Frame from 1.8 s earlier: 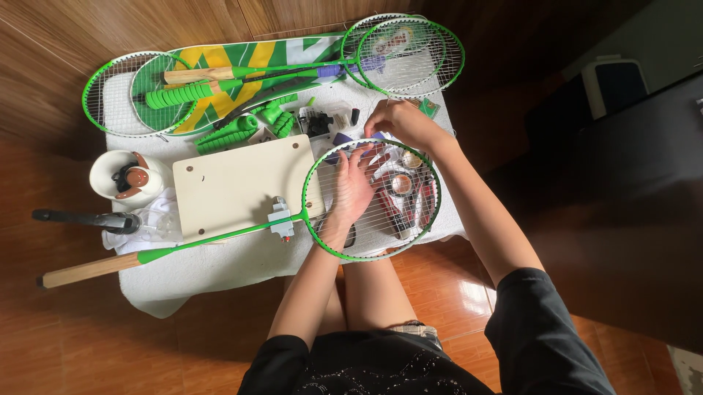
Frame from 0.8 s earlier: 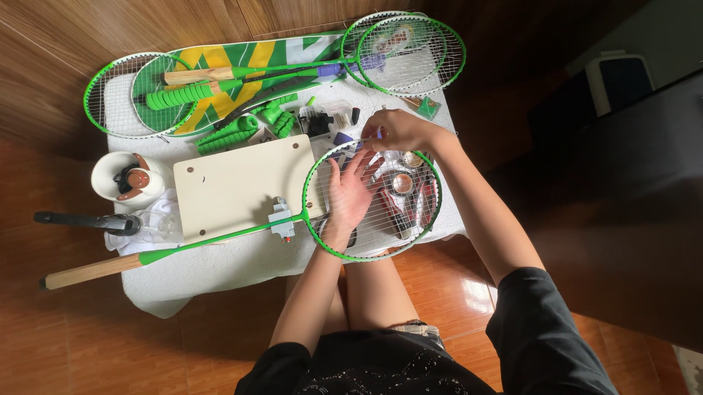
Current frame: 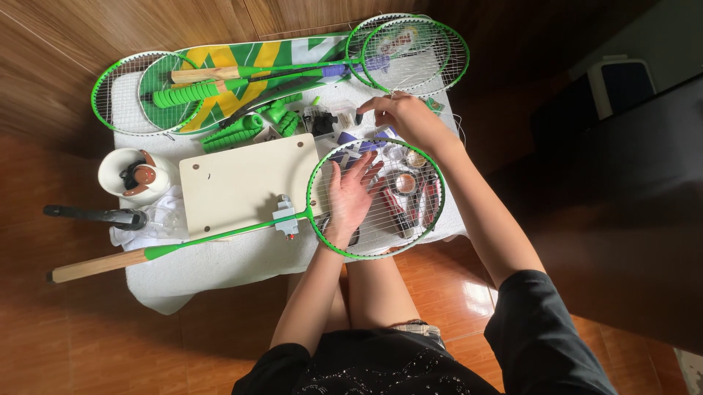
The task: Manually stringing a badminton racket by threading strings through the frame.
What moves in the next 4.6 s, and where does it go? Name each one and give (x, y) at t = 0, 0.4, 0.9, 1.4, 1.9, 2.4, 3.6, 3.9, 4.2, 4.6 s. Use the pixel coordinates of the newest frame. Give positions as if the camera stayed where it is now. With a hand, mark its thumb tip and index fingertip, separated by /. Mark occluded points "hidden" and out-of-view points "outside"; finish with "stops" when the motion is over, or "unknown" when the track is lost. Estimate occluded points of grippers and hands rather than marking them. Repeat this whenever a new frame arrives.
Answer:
white racket string: (368, 137) (365, 151) (370, 150) (370, 153) (390, 125) (368, 153) (363, 164) stops
left hand: (332, 163)/(369, 154) (331, 162)/(367, 155) (331, 162)/(371, 151) (332, 163)/(373, 152) (331, 163)/(374, 150) (330, 164)/(374, 153) (327, 175)/(370, 165) (326, 176)/(369, 165) stops
right hand: (381, 122)/(362, 109) (371, 155)/(365, 156) (381, 160)/(373, 156) (376, 157)/(370, 150) (406, 116)/(394, 113) (372, 162)/(366, 148) (368, 172)/(363, 160) (367, 172)/(359, 157) stops

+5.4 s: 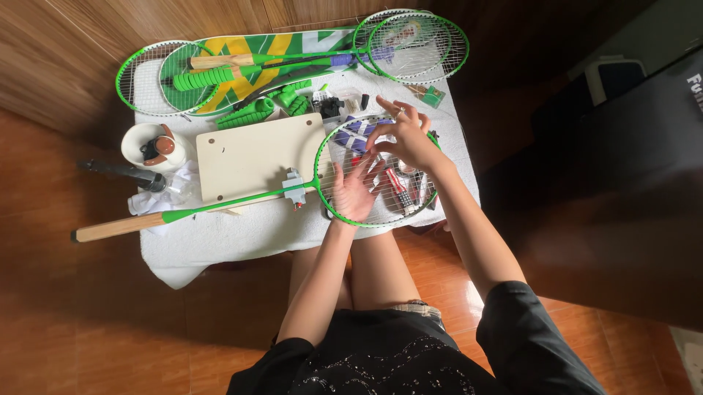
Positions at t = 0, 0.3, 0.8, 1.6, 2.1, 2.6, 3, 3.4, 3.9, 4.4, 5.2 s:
white racket string: (369, 150) (369, 152) (369, 151) (368, 159) (363, 159) (362, 171) (363, 167) (363, 165) (363, 165) (363, 175) (358, 172)
left hand: (333, 163)/(370, 154) (335, 162)/(374, 153) (332, 170)/(369, 157) (332, 171)/(369, 161) (330, 176)/(367, 164) (329, 179)/(364, 173) (332, 179)/(369, 169) (330, 182)/(368, 170) (322, 178)/(366, 169) (325, 181)/(367, 173) (325, 185)/(365, 176)
right hand: (375, 155)/(370, 148) (373, 161)/(372, 151) (373, 161)/(368, 148) (373, 169)/(370, 161) (369, 173)/(366, 155) (368, 176)/(367, 179) (368, 174)/(364, 167) (368, 177)/(362, 163) (367, 171)/(363, 165) (370, 185)/(365, 181) (366, 185)/(358, 165)

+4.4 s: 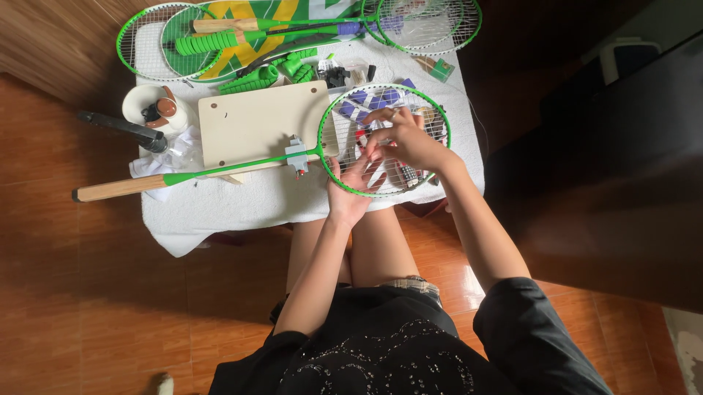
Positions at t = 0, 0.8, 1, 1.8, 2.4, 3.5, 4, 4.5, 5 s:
white racket string: (368, 151) (363, 148) (364, 149) (372, 160) (371, 156) (370, 172) (377, 167) (378, 169) (375, 180)
left hand: (330, 157)/(372, 150) (329, 161)/(370, 153) (330, 166)/(367, 156) (335, 168)/(374, 162) (338, 169)/(375, 162) (345, 167)/(372, 169) (349, 170)/(379, 169) (341, 174)/(370, 174) (347, 178)/(371, 181)
right hand: (374, 160)/(370, 156) (371, 161)/(363, 141) (372, 162)/(364, 144) (379, 166)/(374, 162) (375, 168)/(374, 154) (375, 172)/(374, 171) (381, 175)/(380, 169) (385, 171)/(382, 167) (388, 180)/(379, 180)

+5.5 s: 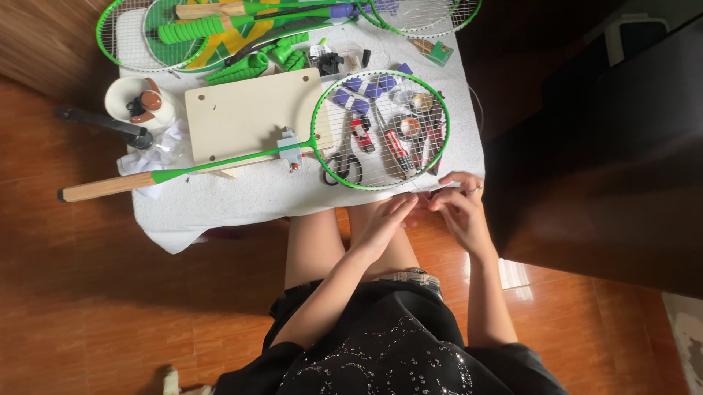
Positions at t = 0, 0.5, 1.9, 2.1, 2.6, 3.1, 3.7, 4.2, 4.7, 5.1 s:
white racket string: (425, 197) (433, 184) (399, 169) (399, 169) (402, 172) (405, 177) (426, 206) (504, 224) (388, 218) (400, 195)
left hand: (413, 197)/(428, 197) (430, 190)/(439, 196) (392, 183)/(399, 174) (395, 183)/(401, 176) (395, 184)/(402, 177) (406, 189)/(407, 187) (423, 216)/(425, 221) (387, 177)/(398, 177) (390, 180)/(405, 179) (388, 177)/(406, 177)
right hand: (431, 206)/(435, 208) (450, 187)/(440, 177) (406, 159)/(401, 161) (407, 160)/(401, 161) (406, 163)/(401, 164) (403, 177)/(397, 164) (420, 198)/(424, 199) (608, 278)/(611, 280) (419, 197)/(414, 191) (405, 190)/(401, 193)

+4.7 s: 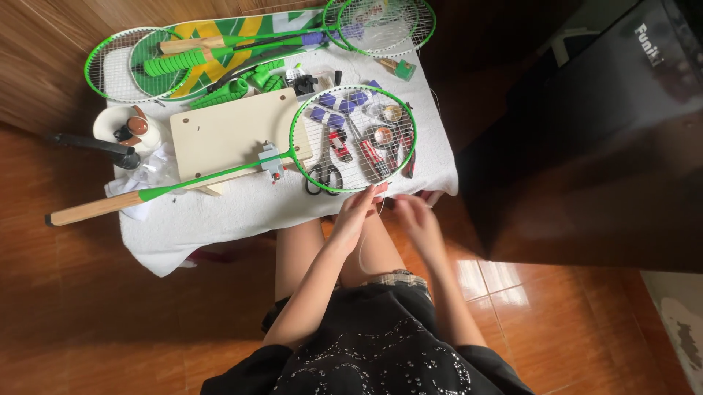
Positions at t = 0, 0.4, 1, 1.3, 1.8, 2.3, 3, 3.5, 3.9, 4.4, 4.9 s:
white racket string: (373, 225) (383, 202) (405, 224) (390, 212) (409, 212) (395, 223) (405, 207) (438, 234) (395, 198) (417, 230) (419, 230)
right hand: (401, 202)/(396, 198) (387, 198)/(385, 200) (481, 287)/(486, 293) (436, 208)/(431, 204) (424, 229)/(425, 237) (487, 272)/(498, 268) (409, 216)/(411, 227) (476, 282)/(485, 281) (406, 199)/(395, 197) (434, 258)/(438, 266) (469, 236)/(472, 234)

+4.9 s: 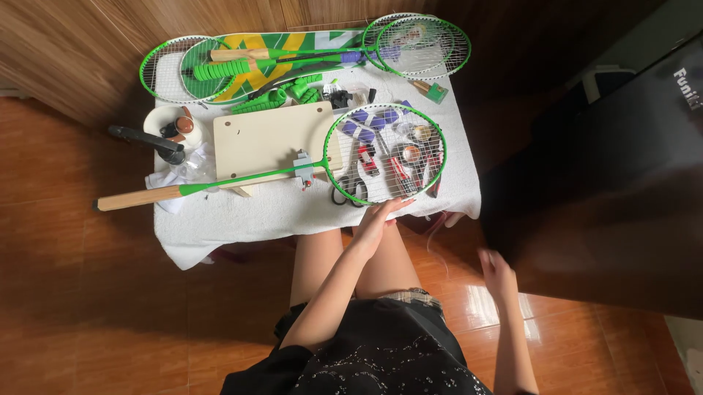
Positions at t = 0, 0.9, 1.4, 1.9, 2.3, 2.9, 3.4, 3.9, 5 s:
white racket string: (432, 244) (414, 206) (429, 214) (410, 230) stops
left hand: (396, 199)/(411, 200) (413, 205)/(421, 214) (431, 220)/(427, 220) (395, 201)/(396, 218) (391, 195)/(393, 213) stops
right hand: (482, 254)/(485, 252) (458, 151)/(470, 152) (411, 113)/(413, 127) (413, 110)/(411, 125) (425, 144)/(410, 140) (413, 161)/(398, 160) (408, 148)/(393, 150) (405, 129)/(390, 130) (420, 153)/(402, 149)

